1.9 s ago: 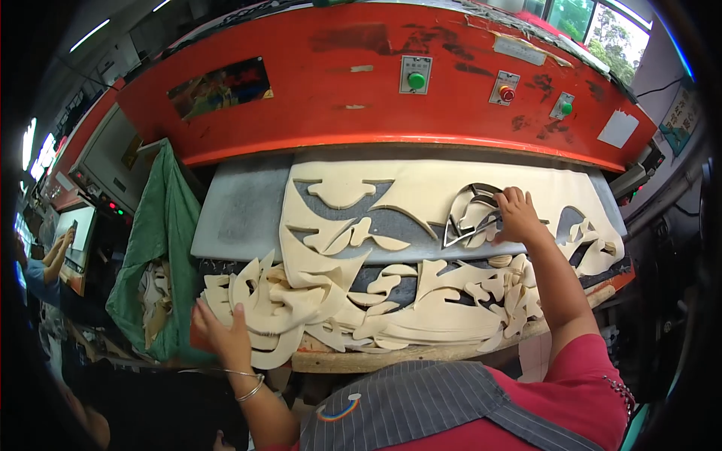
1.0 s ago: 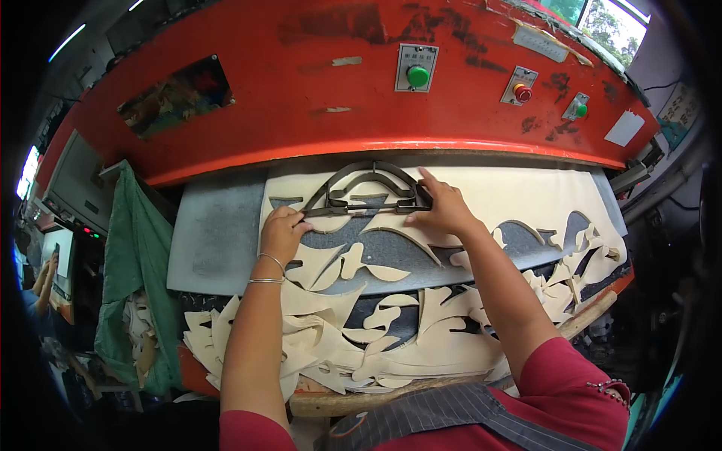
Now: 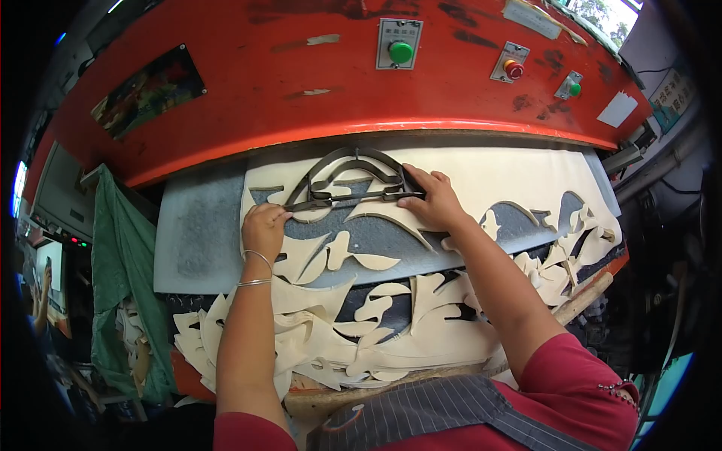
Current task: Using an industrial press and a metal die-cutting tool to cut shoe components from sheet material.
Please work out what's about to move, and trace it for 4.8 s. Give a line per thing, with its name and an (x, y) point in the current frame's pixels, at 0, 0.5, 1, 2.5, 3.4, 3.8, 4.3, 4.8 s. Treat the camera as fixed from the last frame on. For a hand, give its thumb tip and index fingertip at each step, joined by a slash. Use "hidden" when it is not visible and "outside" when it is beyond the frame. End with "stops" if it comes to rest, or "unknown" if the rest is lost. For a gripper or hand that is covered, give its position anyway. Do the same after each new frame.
curved metal cutting die: (355, 183) (359, 187) hidden (334, 188) (333, 202) (349, 188) (506, 335) (541, 301)
cream sheet material: (423, 214) (423, 214) (423, 214) (423, 214) (423, 214) (423, 214) (423, 214) (457, 198)
left hand: (288, 215)/(284, 214) (280, 217)/(270, 204) (533, 138)/(504, 153) (290, 219)/(291, 211) (282, 218)/(285, 193) (279, 214)/(283, 188) (311, 219)/(307, 191) (345, 200)/(323, 176)
right hand: (401, 205)/(408, 166) (429, 204)/(442, 156) (631, 119)/(627, 126) (389, 225)/(366, 181) (358, 219)/(327, 171) (364, 204)/(327, 159) (507, 366)/(522, 303) (543, 305)/(543, 272)

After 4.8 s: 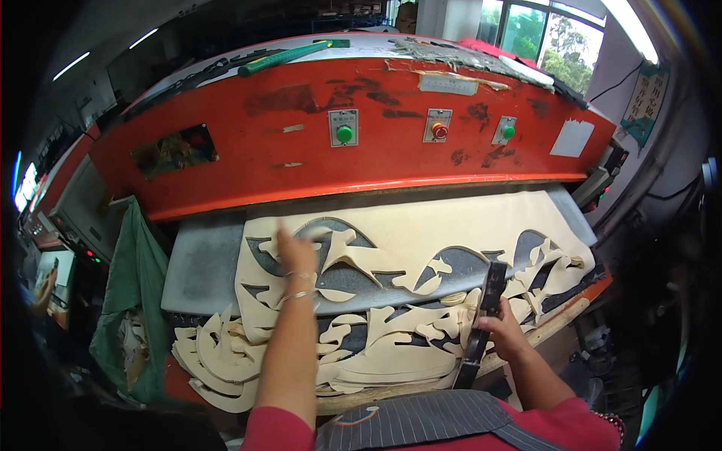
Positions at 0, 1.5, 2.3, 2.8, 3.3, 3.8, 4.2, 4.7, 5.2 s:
curved metal cutting die: (483, 321) (491, 353) (408, 236) (404, 230) (409, 231) (411, 230) (412, 231) (475, 258) (449, 251)
sliding press table with wooden handle: (384, 308) (384, 308) (384, 308) (384, 308) (384, 308) (384, 308) (384, 308) (384, 308) (398, 301)
cream sheet material: (406, 242) (412, 262) stops
curved cream cut piece: (468, 321) (479, 367) (226, 372) hidden hidden hidden hidden hidden hidden
left hand: (311, 242)/(296, 223) (468, 362)/(480, 356) (273, 285)/(261, 277) (382, 260)/(382, 254) (386, 261)/(387, 255) (387, 261)/(386, 256) (386, 260)/(384, 256) (392, 206)/(379, 218) (420, 406)/(410, 407)
right hand: (479, 321)/(486, 297) (497, 372)/(483, 341) (401, 244)/(406, 225) (426, 245)/(434, 211) (436, 253)/(445, 233) (435, 257)/(442, 233) (435, 258)/(441, 232) (559, 158)/(574, 154) (454, 406)/(453, 387)

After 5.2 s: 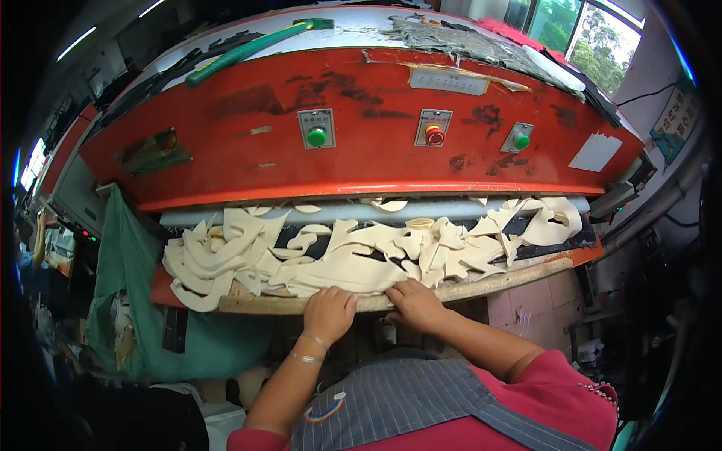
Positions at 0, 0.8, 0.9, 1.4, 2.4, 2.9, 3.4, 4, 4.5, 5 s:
curved metal cutting die: (397, 169) (380, 167) (377, 164) (363, 193) (416, 237) (507, 214) (483, 213) (440, 171) (417, 161) (412, 156)
sliding press table with wooden handle: (372, 231) (402, 225) stops
curved cream cut piece: hidden hidden hidden (357, 214) (391, 251) (299, 250) (233, 259) (226, 248) stops
left hand: (356, 300)/(349, 301) (354, 237)/(352, 237) (353, 221)/(351, 221) (345, 213)/(345, 193) (403, 253)/(413, 268) (258, 237)/(274, 234) (197, 257)/(179, 264) (359, 189)/(352, 180) (372, 176)/(369, 173) (376, 170)/(371, 164)
right hand: (390, 314)/(390, 294) (384, 206)/(390, 178) (381, 196)/(386, 163) (370, 216)/(378, 173) (410, 257)/(412, 226) (524, 199)/(517, 203) (494, 214)/(488, 175) (459, 174)/(462, 171) (439, 180)/(447, 159) (425, 160)/(430, 153)

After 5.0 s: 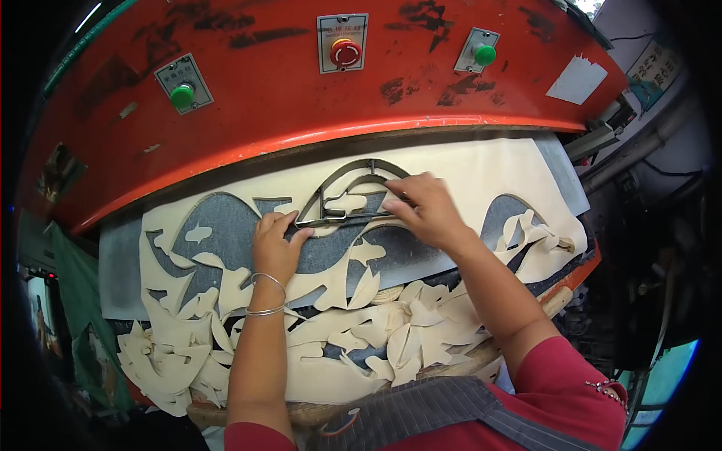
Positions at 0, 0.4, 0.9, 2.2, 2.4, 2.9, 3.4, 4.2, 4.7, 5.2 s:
curved metal cutting die: (361, 196) (370, 197) (368, 199) (369, 197) (364, 187) (369, 216) (369, 216) (369, 216) (351, 216) (346, 209)
sliding press table with wooden handle: (355, 299) (355, 299) (355, 299) (355, 299) (355, 299) (355, 299) (355, 299) (348, 261) (342, 275) (342, 275)
left hand: (306, 233)/(295, 224) (304, 233)/(296, 228) (304, 235)/(294, 233) (297, 229)/(294, 225) (293, 224)/(291, 220) (227, 245)/(224, 235) (333, 417)/(318, 415) (374, 442)/(360, 430) (287, 227)/(291, 210) (283, 227)/(288, 206)
right hand: (385, 208)/(392, 186) (346, 203)/(358, 207) (348, 201)/(356, 198) (426, 225)/(428, 188) (421, 219)/(424, 181) (524, 177)/(540, 145) (489, 330)/(508, 304) (422, 421)/(413, 407) (384, 243)/(350, 177) (371, 238)/(360, 194)

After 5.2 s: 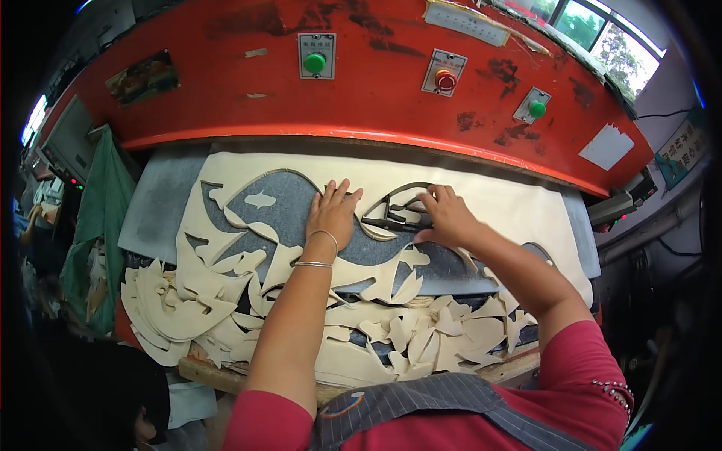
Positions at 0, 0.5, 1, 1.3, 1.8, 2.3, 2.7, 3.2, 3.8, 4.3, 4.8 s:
curved metal cutting die: (406, 211) (463, 211) (485, 346) (480, 318) (482, 381) (495, 364) (487, 351) (501, 355) (518, 338) (533, 332) (519, 229)
curved cream cut piece: hidden hidden (461, 329) (449, 301) hidden hidden hidden (441, 357) (144, 341) (185, 314) (179, 312)
left hand: (348, 207)/(357, 193) (357, 211)/(359, 191) (437, 374)/(447, 330) (471, 393)/(447, 338) (477, 394)/(482, 369) (511, 388)/(496, 365) (465, 358)/(461, 352) (455, 384)/(467, 381) (103, 344)/(115, 322) (148, 294)/(127, 292) (493, 272)/(491, 256)
right hand: (421, 240)/(423, 202) (480, 244)/(481, 236) (493, 362)/(491, 361) (489, 331)/(482, 339) (497, 388)/(485, 362) (476, 388)/(465, 359) (489, 403)/(484, 358) (511, 385)/(500, 370) (521, 345)/(520, 338) (548, 357)/(543, 342) (505, 260)/(511, 240)

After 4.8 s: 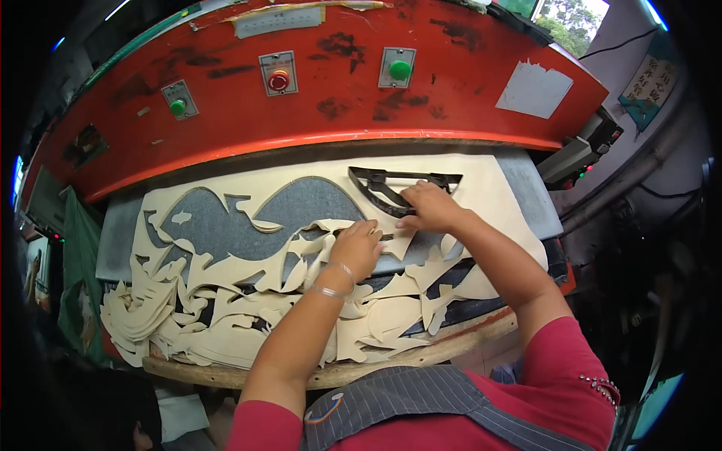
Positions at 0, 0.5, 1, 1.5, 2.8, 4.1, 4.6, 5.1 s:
curved metal cutting die: (403, 191) (408, 190) (411, 192) (405, 207) hidden (458, 280) (437, 307) (502, 299)
sliding press table with wooden handle: (327, 288) (327, 288) (327, 288) (327, 288) (344, 246) (336, 275) stops
curved cream cut piece: hidden hidden hidden hidden hidden hidden (419, 335) (256, 346)
left hand: (383, 242)/(380, 225) (384, 229)/(377, 233) (388, 229)/(381, 232) (210, 193)/(197, 183) (376, 370)/(363, 364) (464, 322)/(461, 297) (475, 358)/(450, 331) (246, 366)/(278, 368)
right hand: (402, 227)/(410, 204) (425, 219)/(432, 196) (430, 220)/(442, 204) (428, 192)/(447, 151) (412, 367)/(408, 347) (465, 314)/(462, 250) (433, 348)/(433, 276) (519, 259)/(505, 259)

